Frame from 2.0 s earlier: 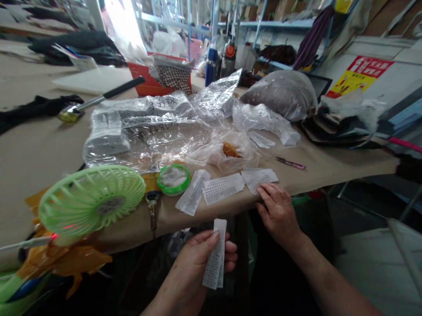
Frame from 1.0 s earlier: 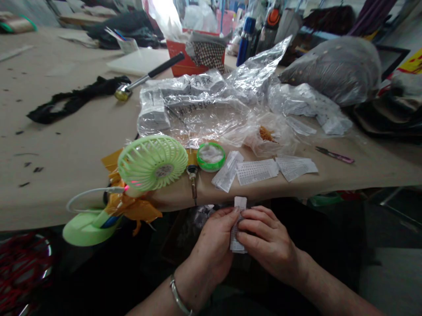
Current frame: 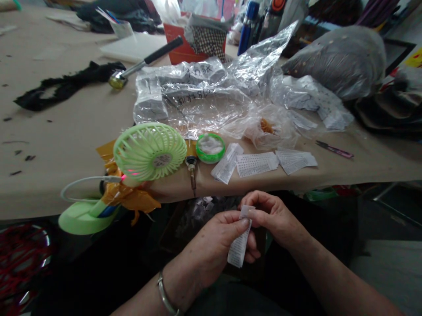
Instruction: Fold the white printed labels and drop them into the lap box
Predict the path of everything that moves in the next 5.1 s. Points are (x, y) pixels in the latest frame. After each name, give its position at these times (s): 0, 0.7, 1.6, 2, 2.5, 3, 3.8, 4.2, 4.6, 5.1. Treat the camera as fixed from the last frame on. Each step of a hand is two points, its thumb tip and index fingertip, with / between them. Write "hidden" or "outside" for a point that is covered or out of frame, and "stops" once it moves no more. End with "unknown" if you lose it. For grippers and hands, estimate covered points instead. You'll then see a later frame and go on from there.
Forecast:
white printed label bundle: (241, 237) (236, 236) (216, 236) (203, 217) (196, 210) (196, 210) hidden hidden hidden hidden
white printed label bundle: hidden hidden hidden hidden hidden hidden (224, 168) (227, 173) (228, 210) (233, 214)
left hand: (254, 218)/(258, 232) (248, 220)/(251, 234) (226, 218)/(231, 227) (208, 220)/(215, 221) (192, 207)/(199, 208) (190, 204)/(198, 207) (196, 216)/(201, 209) (211, 217)/(217, 216) (232, 193)/(239, 196) (238, 196)/(242, 201)
right hand: (248, 215)/(247, 212) (244, 220)/(235, 201) (224, 213)/(225, 212) (208, 211)/(211, 216) (201, 204)/(202, 209) (200, 200)/(200, 204) (227, 199)/(219, 189) (235, 186)/(226, 184) (241, 223)/(231, 224) (257, 182)/(251, 179)

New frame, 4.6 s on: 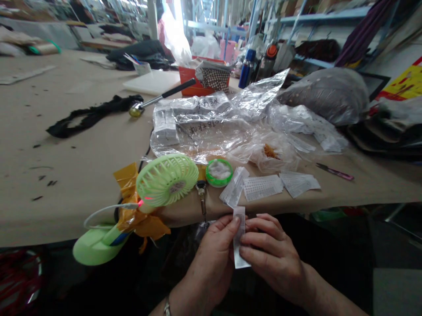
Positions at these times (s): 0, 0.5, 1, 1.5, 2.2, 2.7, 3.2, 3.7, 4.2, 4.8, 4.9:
white printed label bundle: (240, 237) (243, 241) (254, 242) (256, 245) (264, 247) (255, 247) (257, 252) (261, 263) (250, 256) (245, 254) (243, 248)
left hand: (243, 218)/(249, 222) (247, 221)/(251, 226) (260, 223)/(265, 225) (263, 227)/(263, 230) (269, 230)/(272, 233) (263, 230)/(262, 233) (261, 232)/(269, 238) (271, 246)/(276, 260) (259, 237)/(264, 246) (252, 236)/(257, 247) (249, 236)/(255, 251)
right hand: (253, 252)/(243, 253) (265, 206)/(259, 203) (260, 248)/(256, 255) (288, 218)/(287, 202) (289, 236)/(283, 234) (262, 264)/(254, 267) (272, 252)/(269, 230) (267, 256)/(256, 244) (260, 241)/(253, 222) (254, 232)/(253, 232) (250, 231)/(250, 234)

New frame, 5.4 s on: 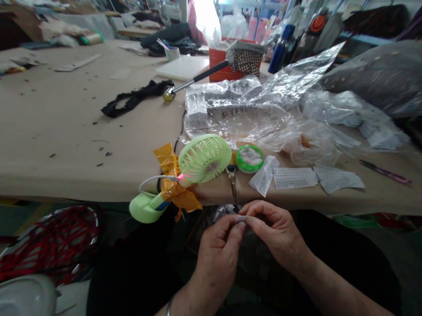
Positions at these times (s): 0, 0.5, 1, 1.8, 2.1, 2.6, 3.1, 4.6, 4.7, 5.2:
white printed label bundle: (241, 221) (237, 214) (236, 209) hidden hidden hidden hidden hidden hidden hidden
white printed label bundle: hidden hidden hidden (266, 182) (269, 197) (270, 216) (275, 223) (283, 229) stops
left hand: (245, 224)/(252, 224) (233, 209)/(239, 212) (231, 207)/(238, 211) (237, 220)/(240, 216) (261, 205)/(270, 212) (277, 204)/(279, 209) (280, 212)/(281, 215) (292, 215)/(290, 219) (292, 215)/(293, 219) (291, 213)/(289, 216)
right hand: (249, 219)/(249, 224) (243, 207)/(240, 210) (242, 204)/(239, 207) (270, 196)/(264, 189) (278, 210)/(270, 209) (283, 227)/(278, 219) (295, 196)/(288, 194) (345, 201)/(341, 193) (345, 208)/(342, 201) (288, 243)/(281, 241)

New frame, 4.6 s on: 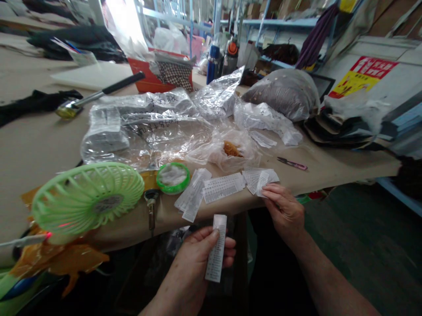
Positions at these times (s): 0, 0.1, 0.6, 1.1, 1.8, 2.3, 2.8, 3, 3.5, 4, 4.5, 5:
white printed label bundle: (216, 248) (217, 247) (210, 249) (208, 255) (218, 277) (209, 269) (204, 271) (200, 273) (161, 265) (155, 258) (156, 252) (156, 262)
left hand: (224, 230)/(225, 233) (224, 230)/(227, 233) (217, 232)/(218, 234) (218, 236)/(219, 238) (227, 253)/(234, 267) (216, 249)/(223, 261) (212, 250)/(219, 260) (206, 251)/(214, 261) (163, 266)/(174, 265) (150, 253)/(157, 258) (150, 247)/(158, 255) (151, 256)/(160, 265)
right hand: (266, 200)/(261, 195) (264, 209)/(258, 204) (218, 266)/(210, 267) (218, 276)/(208, 271) (226, 263)/(215, 252) (218, 250)/(211, 230) (215, 246)/(212, 230) (208, 240)/(210, 244) (170, 256)/(172, 265) (162, 246)/(163, 255) (162, 241)/(164, 249) (163, 249)/(166, 256)

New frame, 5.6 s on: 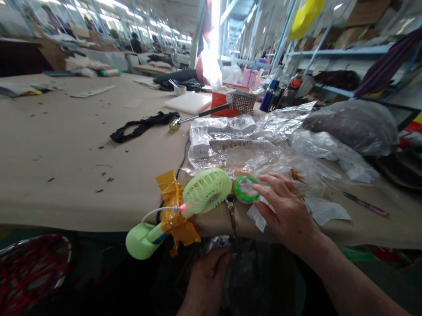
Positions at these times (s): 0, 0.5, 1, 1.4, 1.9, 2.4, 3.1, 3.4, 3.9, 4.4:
white printed label bundle: (259, 219) (263, 218) (269, 253) (266, 258) (282, 260) (282, 265) (283, 269) (281, 272) (281, 267) (278, 268)
left hand: (228, 256)/(232, 256) (239, 263)/(242, 260) (273, 238)/(282, 244) (275, 242)/(277, 243) (288, 246)/(294, 249) (292, 248)/(294, 253) (294, 251)/(294, 257) (291, 252)/(293, 258) (293, 252)/(294, 254) (288, 251)/(289, 256)
right hand: (258, 203)/(252, 190) (267, 235)/(261, 222) (282, 271)/(273, 272) (289, 230)/(284, 221) (295, 269)/(288, 270) (305, 266)/(301, 253) (335, 229)/(331, 224) (343, 225)/(340, 223) (292, 283)/(283, 284) (292, 288)/(285, 277)

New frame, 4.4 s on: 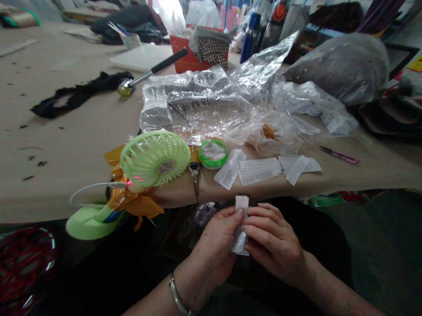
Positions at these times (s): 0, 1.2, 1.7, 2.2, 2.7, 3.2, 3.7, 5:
white printed label bundle: (241, 226) (246, 249) (238, 240) (233, 241) (229, 243) (221, 243) (210, 224) (199, 212)
left hand: (251, 209)/(252, 213) (258, 232)/(265, 261) (249, 225)/(254, 235) (244, 225)/(250, 232) (240, 223)/(246, 232) (232, 222)/(238, 232) (219, 222)/(224, 235) (194, 208)/(201, 214)
right hand: (252, 240)/(245, 232) (255, 239)/(242, 227) (247, 226)/(239, 210) (243, 228)/(234, 212) (237, 223)/(229, 210) (229, 220)/(225, 214) (214, 216)/(216, 221) (204, 205)/(203, 209)

